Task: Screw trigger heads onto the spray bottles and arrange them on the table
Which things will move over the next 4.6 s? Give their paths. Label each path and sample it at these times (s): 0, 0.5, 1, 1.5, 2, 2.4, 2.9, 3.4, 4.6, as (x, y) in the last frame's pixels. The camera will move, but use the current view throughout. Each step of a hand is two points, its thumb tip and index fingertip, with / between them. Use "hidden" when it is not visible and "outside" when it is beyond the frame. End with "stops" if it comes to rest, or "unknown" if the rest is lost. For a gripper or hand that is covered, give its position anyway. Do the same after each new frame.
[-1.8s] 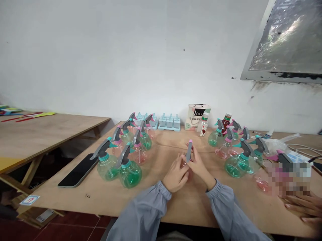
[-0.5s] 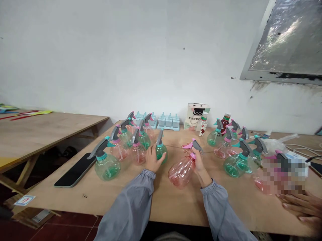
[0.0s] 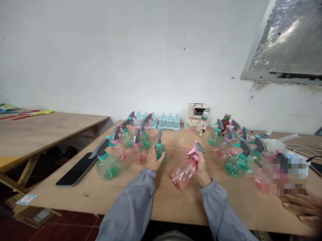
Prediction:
pink spray bottle: (186, 171) (184, 170) (216, 181) (253, 185) stops
green spray bottle: (160, 149) (161, 149) (162, 150) (162, 150) (171, 157) (176, 162) (183, 161) (182, 166) (184, 165)
pink spray bottle: (139, 151) (139, 151) (139, 151) (139, 151) (139, 151) (139, 151) (143, 149) (157, 150) (157, 150)
left hand: (164, 152)/(156, 143) (164, 152)/(157, 142) (166, 153)/(158, 144) (165, 153)/(158, 143) (171, 160)/(168, 148) (178, 166)/(172, 149) (148, 149)/(138, 144) (161, 153)/(153, 148) (162, 153)/(154, 149)
right hand: (194, 149)/(192, 151) (194, 147)/(191, 150) (222, 162)/(226, 160) (259, 170)/(277, 173) (213, 180)/(216, 172) (175, 154)/(179, 143) (184, 146)/(184, 142) (189, 149)/(188, 145) (192, 149)/(192, 148)

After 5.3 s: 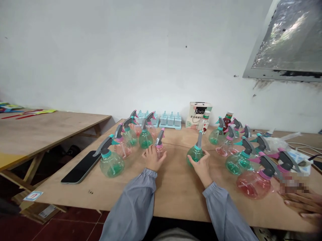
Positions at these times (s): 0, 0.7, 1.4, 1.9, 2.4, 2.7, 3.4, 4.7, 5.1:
green spray bottle: (196, 153) (203, 133) stops
pink spray bottle: (159, 148) (160, 148) (174, 157) (187, 166) (189, 168) (189, 167) (187, 165) (212, 144) (212, 144)
green spray bottle: (145, 137) (145, 137) (145, 137) (149, 135) (164, 146) (165, 147) (166, 147) (169, 149) (182, 159)
left hand: (164, 151)/(157, 146) (165, 152)/(158, 147) (177, 161)/(172, 146) (152, 141)/(142, 134) (165, 153)/(159, 142) (167, 153)/(160, 142) (167, 154)/(161, 142) (171, 157)/(165, 143) (167, 147)/(165, 138)
right hand: (189, 155)/(202, 149) (196, 135)/(211, 136) unknown

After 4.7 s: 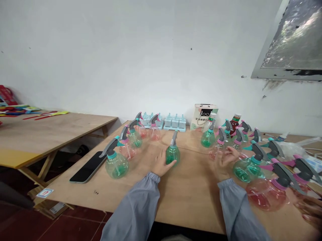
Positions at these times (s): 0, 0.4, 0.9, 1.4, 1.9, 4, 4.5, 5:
green spray bottle: (173, 153) (186, 164) (191, 167) (195, 175) (192, 174) (226, 166) stops
pink spray bottle: (154, 131) (154, 131) (155, 131) (166, 150) (167, 150) (173, 153) (183, 166) (182, 168)
green spray bottle: (116, 163) (116, 163) (116, 163) (116, 163) (116, 163) (116, 163) (116, 163) (146, 162)
left hand: (175, 161)/(169, 147) (171, 151)/(169, 141) (160, 138)/(161, 132) (171, 160)/(173, 152) (171, 160)/(173, 152) (177, 165)/(181, 155) (151, 173)/(155, 166) (152, 162)/(140, 155)

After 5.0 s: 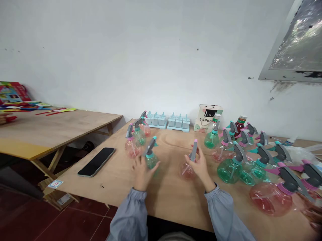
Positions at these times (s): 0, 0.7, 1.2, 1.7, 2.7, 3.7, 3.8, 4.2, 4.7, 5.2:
pink spray bottle: (185, 166) (183, 168) (184, 169) (207, 190) (242, 192) stops
green spray bottle: (149, 159) (161, 160) (161, 161) (161, 161) (169, 167) (178, 168) (178, 169) (181, 169) stops
pink spray bottle: (132, 145) (132, 145) (132, 145) (132, 145) (132, 145) (141, 146) (150, 150) (162, 153) stops
left hand: (155, 160)/(144, 152) (168, 163)/(158, 153) (168, 164)/(158, 154) (167, 164)/(158, 154) (170, 170)/(168, 159) (146, 145)/(141, 145) (155, 149)/(149, 148) (166, 155)/(160, 151) stops

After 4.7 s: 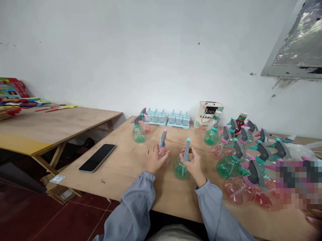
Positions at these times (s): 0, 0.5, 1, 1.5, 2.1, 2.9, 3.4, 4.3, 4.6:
green spray bottle: (182, 165) (182, 166) (189, 150) (199, 134) stops
pink spray bottle: (163, 150) (163, 151) (162, 151) (163, 150) (174, 155) (182, 161) (184, 160) (190, 158) (200, 153)
green spray bottle: (139, 132) (139, 132) (139, 132) (139, 132) (139, 132) (139, 130) (150, 135) (160, 143) (166, 148)
left hand: (167, 152)/(162, 147) (167, 151)/(162, 148) (167, 152)/(162, 148) (166, 152)/(162, 147) (175, 159)/(175, 151) (144, 132)/(127, 128) (155, 139)/(145, 133) (166, 147)/(156, 139) (167, 148)/(163, 141)
right hand: (180, 155)/(183, 150) (180, 155)/(184, 146) (188, 143)/(191, 142) (200, 127)/(203, 128) (167, 154)/(177, 137) (179, 151)/(183, 144) (181, 150)/(185, 148) (191, 147)/(193, 142) (200, 140)/(201, 138)

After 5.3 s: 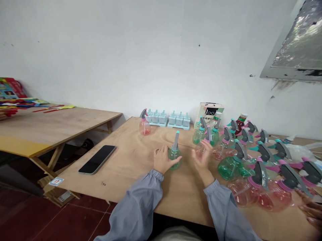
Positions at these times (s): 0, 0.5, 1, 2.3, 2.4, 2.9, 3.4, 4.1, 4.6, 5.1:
green spray bottle: (175, 155) (189, 163) (190, 165) (191, 165) (190, 166) (191, 165) (205, 170) (212, 170) stops
pink spray bottle: (144, 125) (144, 125) (146, 124) (161, 153) (161, 154) (162, 154) (163, 156) (171, 165) (171, 165) (173, 168)
left hand: (179, 156)/(170, 152) (179, 153)/(175, 150) (150, 124)/(144, 120) (165, 157)/(164, 147) (165, 157)/(164, 148) (165, 157)/(164, 147) (167, 155)/(167, 149) (176, 159)/(177, 142) (175, 161)/(176, 145) (177, 156)/(177, 144)
right hand: (192, 149)/(201, 140) (186, 149)/(186, 142) (187, 149)/(186, 145) (188, 148)/(190, 150) (188, 149)/(189, 150) (187, 151)/(190, 147) (201, 154)/(207, 147) (207, 162)/(225, 154) (204, 174)/(218, 164) (204, 175)/(217, 165)

